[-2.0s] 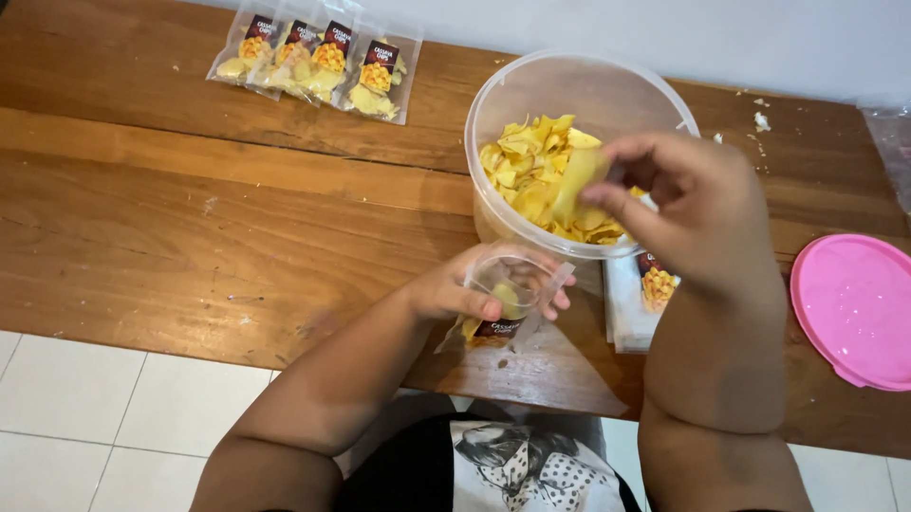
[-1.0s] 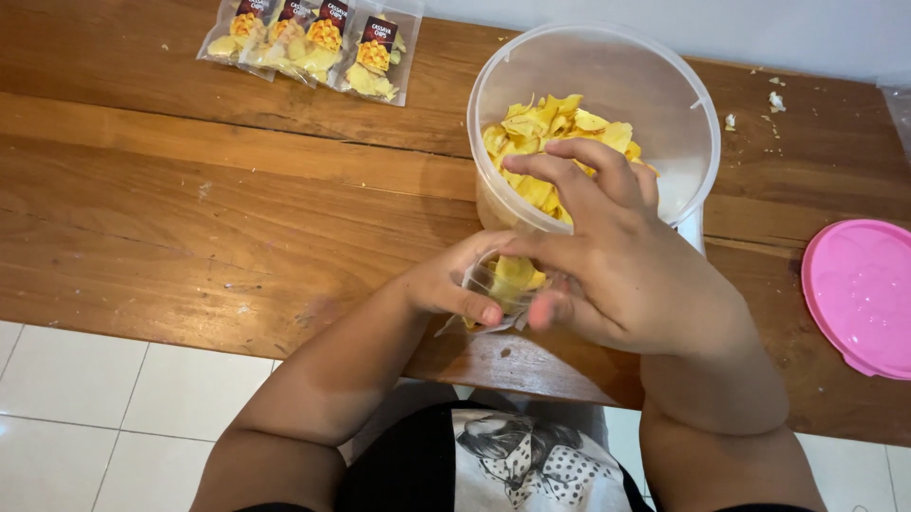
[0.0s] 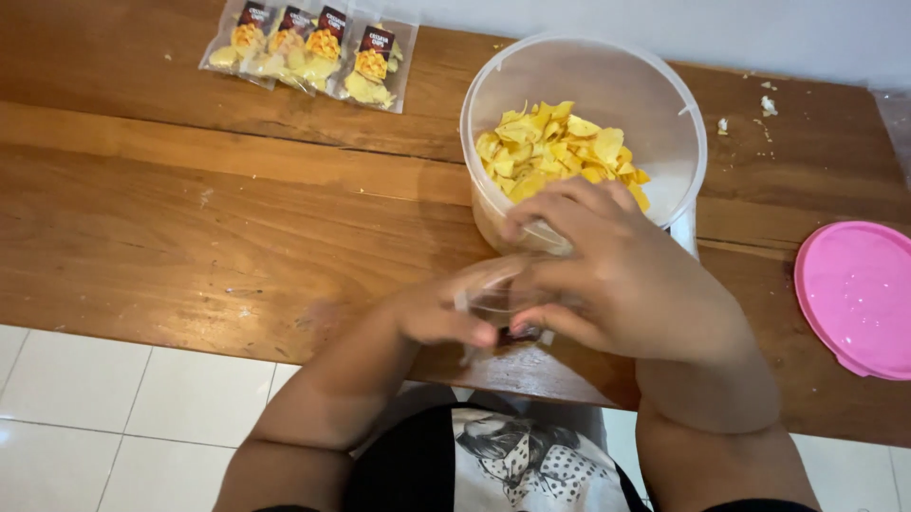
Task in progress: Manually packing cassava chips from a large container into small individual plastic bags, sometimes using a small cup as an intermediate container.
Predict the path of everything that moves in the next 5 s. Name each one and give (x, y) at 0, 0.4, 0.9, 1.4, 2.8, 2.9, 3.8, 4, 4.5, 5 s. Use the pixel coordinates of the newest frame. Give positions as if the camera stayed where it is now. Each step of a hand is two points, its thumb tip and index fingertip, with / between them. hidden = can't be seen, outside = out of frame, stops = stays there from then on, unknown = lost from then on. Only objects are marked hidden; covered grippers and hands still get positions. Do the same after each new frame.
clear labeled cassava chip bag: (508, 316) (602, 283) (558, 285) (566, 272) (553, 276) (556, 285) (391, 76) (280, 40) (285, 2) outside
filled cassava chip bag: (373, 64) (373, 64) (373, 64) (373, 64) (373, 64) (373, 64) (373, 64) (370, 63) (362, 61) (352, 59)
filled cassava chip bag: (325, 46) (325, 46) (325, 46) (325, 46) (325, 46) (325, 46) (325, 46) (322, 42) (314, 31) (306, 18)
filled cassava chip bag: (242, 37) (242, 37) (242, 37) (242, 37) (242, 37) (242, 37) (242, 37) (242, 37) (231, 8) (222, 31)
left hand: (496, 339)/(553, 278) (614, 241)/(615, 217) (572, 206)/(549, 216) (572, 204)/(541, 213) (567, 198)/(535, 219) (562, 194)/(537, 209) (427, 123)/(386, 111) (334, 85)/(305, 48) (239, 16)/(245, 17) (352, 41)/(341, 14)
right hand: (513, 323)/(525, 300) (651, 234)/(629, 233) (606, 282)/(581, 249) (574, 218)/(573, 213) (566, 205)/(571, 201) (574, 208)/(573, 201) (488, 224)/(543, 162) (388, 177)/(424, 84) (348, 48)/(361, 24) (418, 36)/(437, 17)

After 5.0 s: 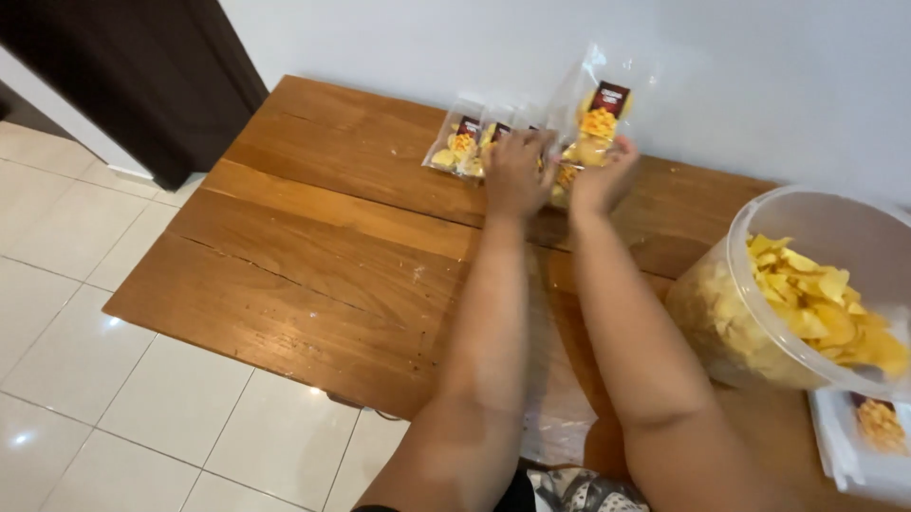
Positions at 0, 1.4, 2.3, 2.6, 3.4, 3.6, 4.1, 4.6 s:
clear labeled cassava chip bag: (602, 114) (502, 128) (515, 146) stops
clear labeled cassava chip bag: (871, 424) hidden (900, 360) (884, 383) outside outside outside (808, 468)
filled cassava chip bag: (564, 174) (468, 138) (478, 145) stops
filled cassava chip bag: (530, 139) (437, 118) (457, 135) stops
filled cassava chip bag: (494, 145) (403, 119) (437, 136) stops
filled cassava chip bag: (458, 142) (370, 112) (426, 134) stops
left hand: (556, 157)/(553, 137) (460, 149)/(454, 119) (852, 428)/(881, 392) (840, 438)/(843, 408) (910, 496)/(903, 482) outside/(910, 496) outside (699, 475)/(793, 452)
right hand: (599, 155)/(622, 142) (478, 156)/(485, 139) (885, 424)/(903, 403) outside outside outside (892, 487)/(875, 488) (812, 423)/(834, 381)

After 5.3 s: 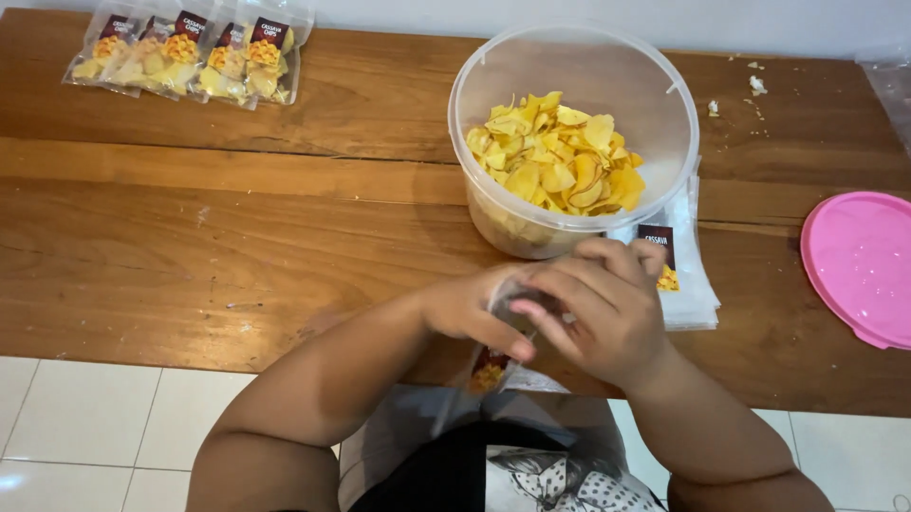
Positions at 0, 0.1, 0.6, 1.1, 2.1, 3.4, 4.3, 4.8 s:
clear labeled cassava chip bag: (497, 348) (499, 363) (511, 357) (565, 361) (518, 317) (503, 289) (505, 310) (512, 282)
small yellow cassava chip: hidden hidden hidden hidden hidden (582, 134) (515, 293) (482, 286)
left hand: (523, 356)/(573, 305) (535, 376)/(565, 335) (540, 397)/(594, 312) (543, 399)/(596, 329) (523, 357)/(576, 277) (502, 318)/(569, 244) (504, 354)/(552, 305) (507, 321)/(562, 251)
right hand: (519, 296)/(526, 277) (526, 300)/(526, 293) (542, 347)/(552, 354) (672, 350)/(671, 377) (614, 224)/(609, 209) (585, 149)/(600, 136) (514, 290)/(524, 266) (565, 211)/(549, 140)

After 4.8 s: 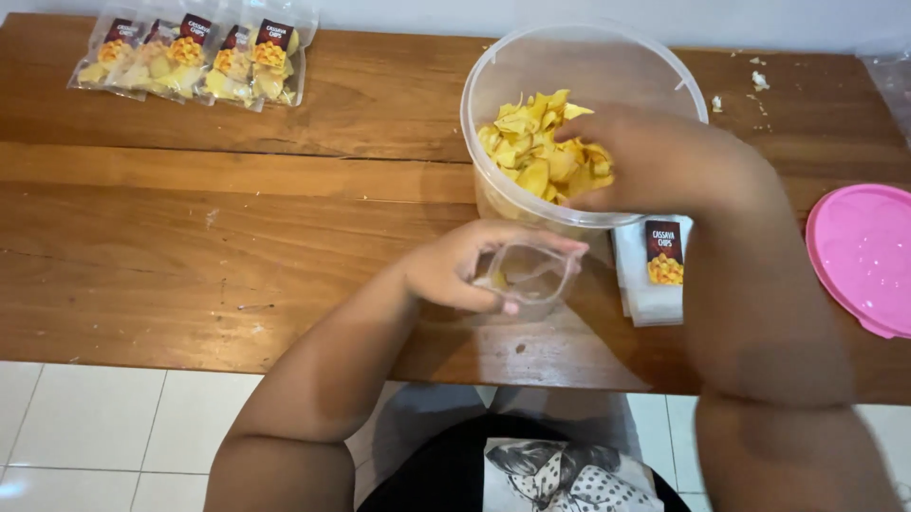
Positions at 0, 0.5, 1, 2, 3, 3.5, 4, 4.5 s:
clear labeled cassava chip bag: (527, 277) (515, 275) (509, 280) (497, 296) (527, 283) (531, 291) (504, 288) (498, 291)
small yellow cassava chip: (497, 282) (494, 276) (494, 283) (491, 309) hidden hidden hidden hidden
yellow cassava chip pieces: hidden hidden hidden (518, 220) (506, 283) (508, 290) (489, 307) hidden
bunch of curved yellow cassava chips: hidden hidden hidden hidden hidden (589, 187) (573, 130) (532, 217)
left hand: (522, 316)/(576, 246) (515, 324)/(572, 249) (489, 322)/(570, 254) (482, 307)/(552, 256) (516, 323)/(578, 262) (516, 328)/(578, 270) (499, 299)/(570, 259) (491, 309)/(556, 266)
right hand: (574, 207)/(557, 137) (580, 209)/(558, 185) (539, 202)/(527, 155) (507, 231)/(531, 193) (592, 219)/(578, 155) (596, 212)/(569, 186) (580, 138)/(601, 95) (552, 212)/(569, 190)

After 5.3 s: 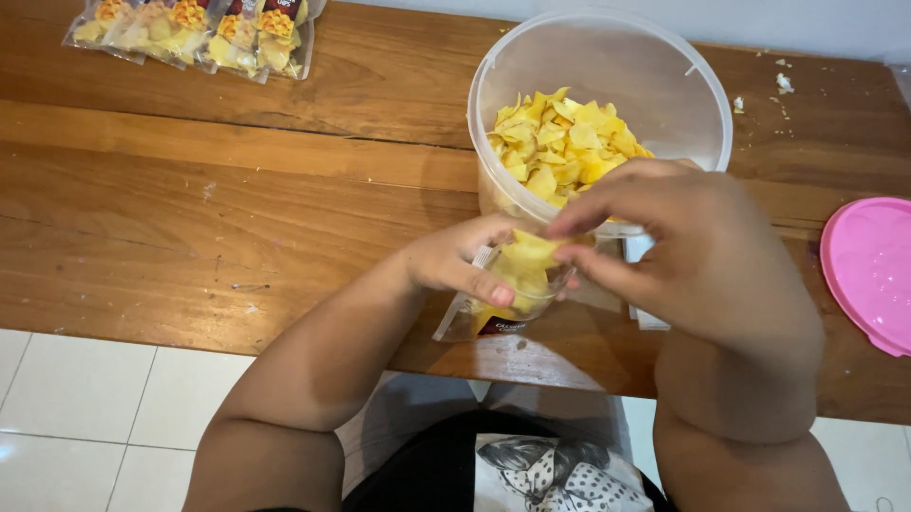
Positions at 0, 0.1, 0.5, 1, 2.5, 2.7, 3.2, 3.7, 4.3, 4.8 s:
clear labeled cassava chip bag: (505, 292) (503, 289) (504, 295) (538, 301) (515, 266) (516, 267) (520, 264) (523, 280) (515, 263) (501, 297)
bunch of curved yellow cassava chips: (528, 260) (522, 270) (528, 284) (534, 299) (518, 253) (518, 255) (520, 254) (527, 276) hidden hidden
pinch of yellow cassava chips: hidden hidden hidden hidden (624, 177) (623, 174) (634, 177) (568, 220) (528, 237) (515, 275)
left hand: (509, 304)/(563, 277) (514, 308)/(560, 278) (507, 338)/(528, 305) (532, 345)/(571, 285) (505, 276)/(576, 246) (503, 277)/(573, 246) (504, 276)/(573, 243) (512, 303)/(577, 261) (501, 271)/(552, 240) (507, 263)/(562, 254)
right hand: (555, 252)/(553, 242) (549, 275)/(533, 270) (519, 307)/(515, 320) (603, 159)/(604, 129) (617, 216)/(593, 193) (618, 199)/(599, 192) (611, 212)/(602, 204) (546, 243)/(531, 221) (555, 312)/(538, 232) (532, 291)/(557, 261)

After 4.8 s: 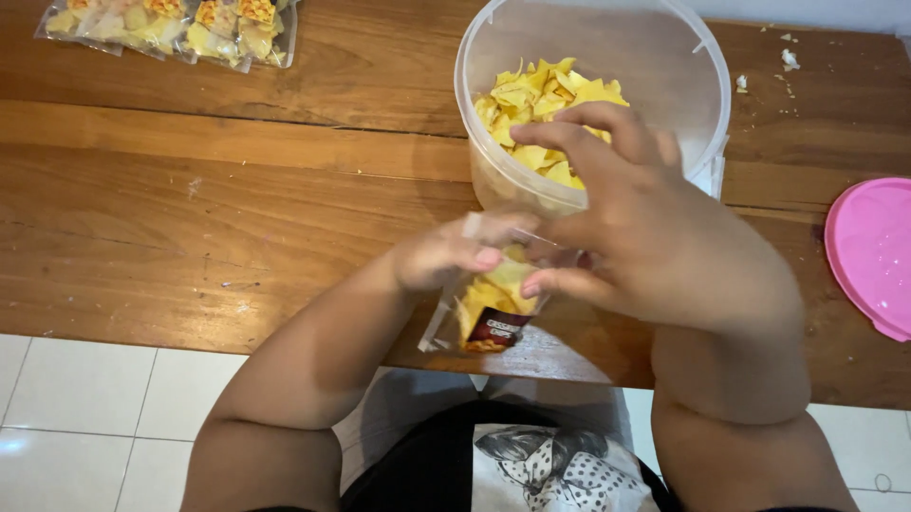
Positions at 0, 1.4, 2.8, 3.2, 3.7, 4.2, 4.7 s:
clear labeled cassava chip bag: (491, 296) (485, 206) (522, 245) stops
pale yellow cassava chip: hidden (532, 153) (519, 246) stops
large yellow cassava chips: hidden hidden (621, 138) (579, 170) (581, 186) (568, 215) (559, 171)
left hand: (496, 262)/(554, 250) (504, 239)/(512, 205) (531, 278)/(552, 241) (541, 272)/(548, 234) (543, 276)/(552, 215) (539, 281)/(548, 213) (531, 290)/(537, 221)
right hand: (522, 290)/(549, 258) (567, 183)/(521, 183) (602, 139)/(666, 146) (557, 153)/(582, 177) (556, 180)/(598, 177) (557, 217)/(569, 202) (539, 168)/(557, 164)

